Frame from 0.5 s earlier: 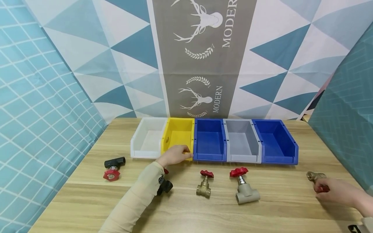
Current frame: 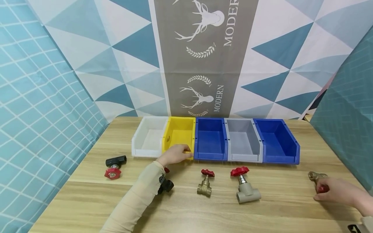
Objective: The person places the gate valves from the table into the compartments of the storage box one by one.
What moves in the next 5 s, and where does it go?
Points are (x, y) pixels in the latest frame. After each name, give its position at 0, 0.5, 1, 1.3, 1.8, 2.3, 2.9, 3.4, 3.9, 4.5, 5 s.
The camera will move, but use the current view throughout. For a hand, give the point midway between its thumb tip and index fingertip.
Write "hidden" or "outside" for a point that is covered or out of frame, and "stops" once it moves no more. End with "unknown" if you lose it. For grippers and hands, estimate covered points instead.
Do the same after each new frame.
brass gate valve with red handwheel: hidden (318, 181) (314, 178) (310, 178) (303, 170) (295, 161) (285, 153) (277, 147) (271, 143) stops

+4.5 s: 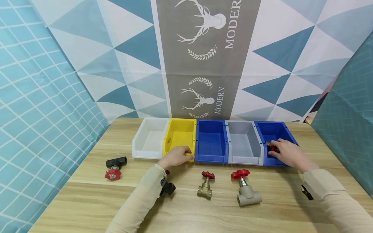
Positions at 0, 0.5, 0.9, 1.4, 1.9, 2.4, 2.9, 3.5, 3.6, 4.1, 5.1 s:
right hand: (268, 150) (268, 151) (269, 153) (270, 155) (271, 155) (270, 154) (273, 153) (270, 158) (269, 159) (258, 169) (239, 194)

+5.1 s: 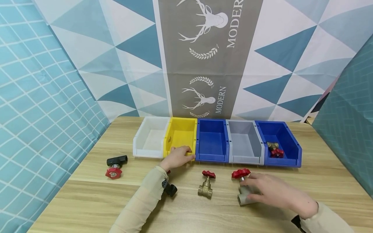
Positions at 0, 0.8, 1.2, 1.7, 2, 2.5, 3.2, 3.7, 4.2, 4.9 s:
gray plastic valve with red handwheel: (244, 188) (245, 189) (244, 189) (244, 189) (243, 187) (245, 182) (248, 167) (248, 153) (246, 143) (243, 143)
right hand: (240, 193) (240, 201) (239, 201) (238, 201) (239, 200) (245, 194) (245, 176) (246, 161) (244, 149) (239, 148)

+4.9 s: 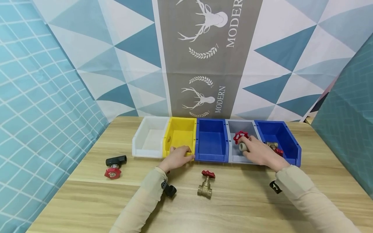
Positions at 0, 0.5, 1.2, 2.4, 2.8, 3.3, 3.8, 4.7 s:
right hand: (239, 148) (237, 147) (236, 147) (237, 148) (236, 146) (235, 147) (222, 161) (204, 183)

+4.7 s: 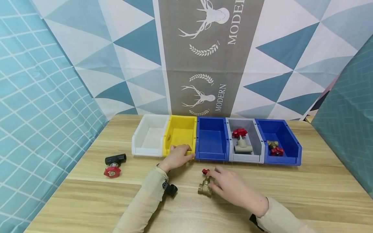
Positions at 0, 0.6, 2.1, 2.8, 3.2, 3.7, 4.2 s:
brass gate valve with red handwheel: (206, 184) (205, 184) (206, 178) (211, 147) (209, 140) stops
right hand: (205, 182) (199, 190) (205, 186) (206, 154) (204, 147) stops

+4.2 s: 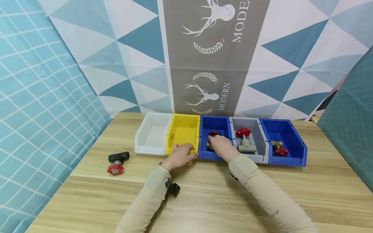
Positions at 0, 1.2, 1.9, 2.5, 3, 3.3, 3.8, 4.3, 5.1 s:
black valve with red handwheel: hidden (161, 178) (161, 178) (161, 177) (164, 177) (167, 176) (172, 165) (178, 149) (185, 136)
left hand: (193, 153) (190, 148) (166, 160) (161, 185) (162, 190) (166, 188) (173, 175) (181, 156) (189, 140)
right hand: (207, 144) (197, 150) (197, 153) stops

